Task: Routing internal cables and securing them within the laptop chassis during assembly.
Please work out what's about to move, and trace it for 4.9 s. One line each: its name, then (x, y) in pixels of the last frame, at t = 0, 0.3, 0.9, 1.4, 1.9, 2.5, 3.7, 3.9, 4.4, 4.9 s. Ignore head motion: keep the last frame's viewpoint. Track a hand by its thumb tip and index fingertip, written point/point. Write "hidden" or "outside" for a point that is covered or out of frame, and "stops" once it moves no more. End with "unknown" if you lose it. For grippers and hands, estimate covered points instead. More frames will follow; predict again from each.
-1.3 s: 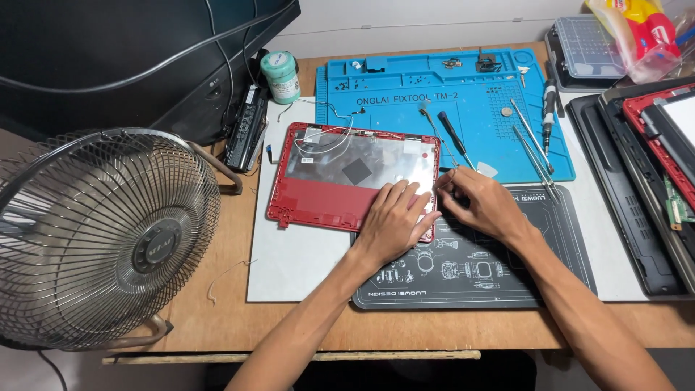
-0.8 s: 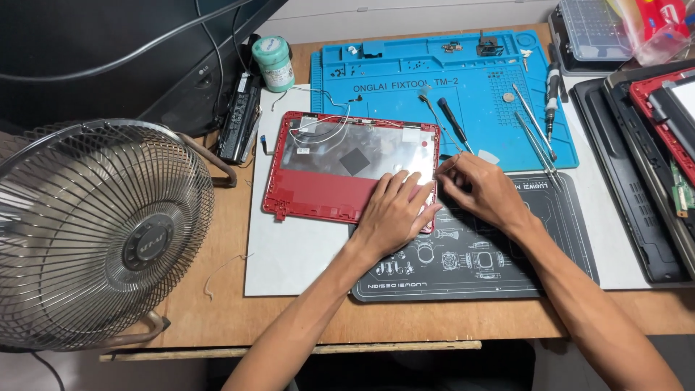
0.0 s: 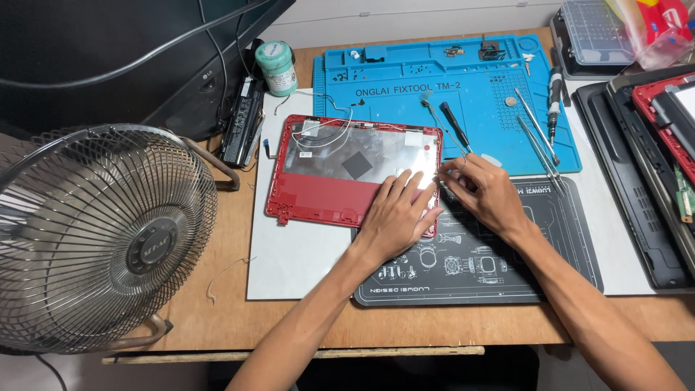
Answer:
thin antenna cable: (443, 163) (443, 165) (454, 151) (445, 160) (446, 164) (445, 168) (443, 170) stops
left hand: (439, 211)/(433, 186) (441, 212)/(437, 185) (441, 212)/(435, 182) (443, 212)/(434, 186) (445, 214)/(428, 209) (443, 214)/(426, 215) (439, 213)/(425, 217) (438, 212)/(424, 216) (436, 211)/(425, 215) (433, 208)/(431, 202)
right hand: (444, 178)/(441, 172) (442, 175)/(441, 169) (441, 182)/(431, 169) (441, 182)/(434, 178) (439, 188)/(432, 186) (436, 197)/(438, 193) (440, 208)/(443, 201) (439, 207)/(443, 199) (439, 204)/(438, 199) (441, 200)/(446, 196)

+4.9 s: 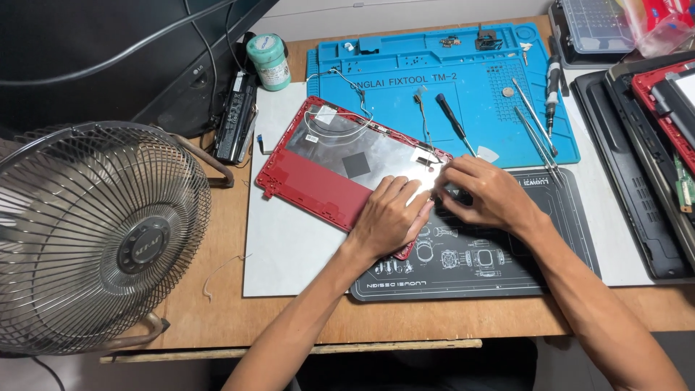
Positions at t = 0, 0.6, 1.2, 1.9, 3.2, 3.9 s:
thin antenna cable: (434, 162) (438, 162) (437, 165) (436, 160) (448, 150) (473, 143)
left hand: (429, 202)/(427, 195) (432, 210)/(433, 201) (423, 200)/(430, 185) (425, 198)/(435, 176) (434, 216)/(438, 188) (427, 210)/(432, 187)
right hand: (438, 194)/(443, 189) (458, 172)/(458, 168) (443, 185)/(441, 181) (439, 181)/(439, 178) (441, 184)/(447, 181) (455, 162)/(458, 147)

